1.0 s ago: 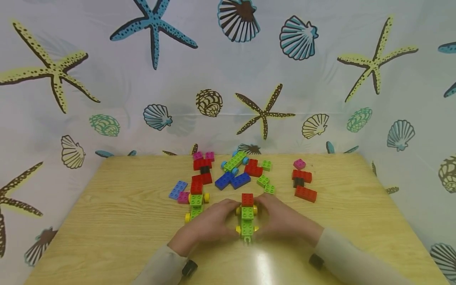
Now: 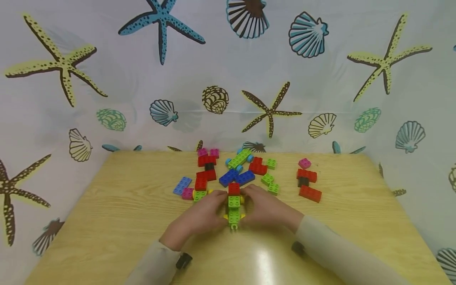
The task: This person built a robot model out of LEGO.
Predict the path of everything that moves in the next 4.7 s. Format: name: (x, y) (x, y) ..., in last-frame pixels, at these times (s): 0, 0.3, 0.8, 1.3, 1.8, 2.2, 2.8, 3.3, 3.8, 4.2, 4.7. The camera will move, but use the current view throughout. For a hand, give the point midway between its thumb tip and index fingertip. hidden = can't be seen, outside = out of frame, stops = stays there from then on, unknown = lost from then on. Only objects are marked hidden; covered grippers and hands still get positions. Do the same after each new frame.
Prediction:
green LEGO car base with yellow wheels and red top brick: (234, 206) (233, 205) (229, 204) (224, 203) stops
light blue flat LEGO plate: (182, 186) (182, 186) (182, 186) (182, 186) (182, 185) (180, 186) (177, 190) (175, 193) (225, 208) (266, 222) (270, 221)
left hand: (218, 202) (216, 201) (182, 190) (170, 181) (173, 184) (170, 185) (166, 188) (164, 193) (207, 205) (241, 215) (246, 213)
right hand: (225, 201) (224, 200) (221, 198) (217, 196) (219, 195) (223, 194) (236, 194) (254, 185) (279, 178) (288, 182) (289, 185)

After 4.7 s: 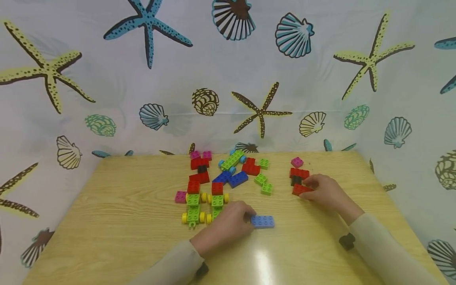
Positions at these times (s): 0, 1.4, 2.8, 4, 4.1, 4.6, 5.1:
green LEGO car base with yellow wheels and red top brick: (193, 204) (193, 204) (193, 204) (193, 204) (193, 204) (202, 218) (205, 206)
light blue flat LEGO plate: (262, 222) (262, 217) (259, 218) (263, 218) (264, 218) (272, 219) (272, 219)
long red LEGO brick: (302, 191) (298, 192) (273, 214) (276, 214) (278, 214) (287, 215) (287, 214)
left hand: (240, 214) (240, 210) (240, 211) (242, 208) (245, 205) (243, 157) (241, 156)
right hand: (282, 185) (277, 187) (254, 207) (253, 209) (255, 209) (262, 209) (261, 209)

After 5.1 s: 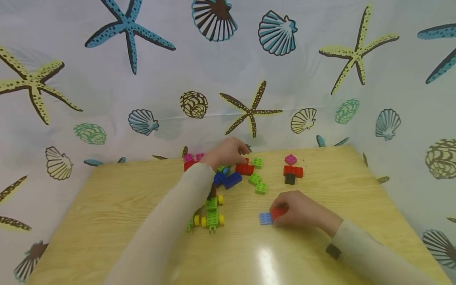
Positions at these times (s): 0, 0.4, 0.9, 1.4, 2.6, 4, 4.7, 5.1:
light blue flat LEGO plate: (266, 219) (266, 218) (266, 218) (266, 219) (266, 219) (266, 226) stops
long red LEGO brick: (194, 181) (194, 181) (194, 181) (194, 181) (180, 171) (256, 218) (258, 220) (259, 221)
left hand: (234, 156) (238, 158) (217, 142) (182, 164) (168, 165) (236, 212) (241, 215) (241, 216)

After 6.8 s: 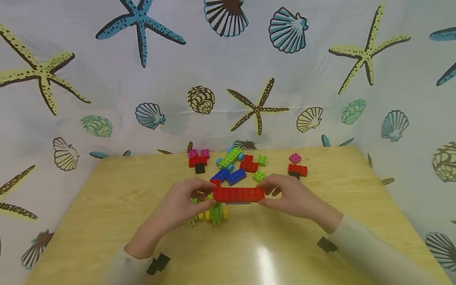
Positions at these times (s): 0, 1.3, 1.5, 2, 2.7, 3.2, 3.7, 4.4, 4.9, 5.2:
green LEGO car base with yellow wheels and red top brick: (217, 208) (217, 208) (215, 203) (222, 202) stops
light blue flat LEGO plate: (239, 203) (201, 188) (201, 189) (207, 189) stops
long red LEGO brick: (252, 194) (212, 180) (213, 180) (220, 180) stops
long red LEGO brick: (226, 194) (188, 180) (189, 181) (196, 181) stops
left hand: (205, 191) (172, 175) (173, 176) (179, 176) stops
right hand: (244, 190) (206, 178) (207, 179) (213, 178) stops

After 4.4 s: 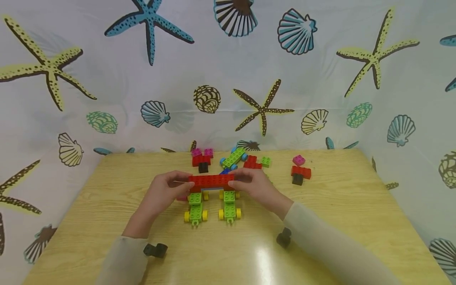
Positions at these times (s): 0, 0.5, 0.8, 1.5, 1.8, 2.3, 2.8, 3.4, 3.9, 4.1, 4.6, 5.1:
green LEGO car base with yellow wheels and red top brick: (229, 202) (229, 202) (229, 202) (229, 202) (231, 202) (256, 203) (272, 202) stops
green LEGO car base with yellow wheels and red top brick: (195, 203) (195, 203) (195, 203) (196, 203) (198, 204) (222, 205) (239, 202) stops
light blue flat LEGO plate: (212, 188) (212, 189) (212, 189) (213, 190) (214, 190) (239, 191) (257, 189) stops
long red LEGO brick: (223, 180) (223, 182) (223, 181) (223, 182) (225, 182) (249, 183) (267, 182) stops
long red LEGO brick: (200, 181) (200, 182) (201, 182) (201, 183) (202, 182) (227, 183) (245, 182) stops
left hand: (186, 176) (186, 176) (186, 176) (186, 177) (187, 177) (210, 179) (226, 178) stops
right hand: (217, 175) (216, 176) (216, 176) (216, 176) (218, 176) (240, 177) (255, 176) (255, 178) (253, 177) (253, 177) (256, 175) (269, 169)

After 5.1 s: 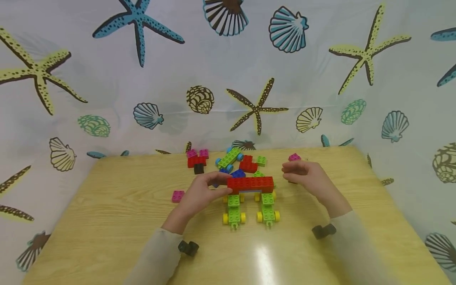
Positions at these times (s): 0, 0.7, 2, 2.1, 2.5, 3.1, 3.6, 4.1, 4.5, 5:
small black LEGO brick: (294, 178) (294, 178) (292, 182) (292, 182) (285, 175) (275, 176) (273, 177) stops
left hand: (220, 179) (222, 180) (239, 178) stops
right hand: (265, 168) (281, 164) (271, 177) (270, 178) (265, 173) (257, 173) (255, 175) (254, 176) (254, 176) (247, 177)

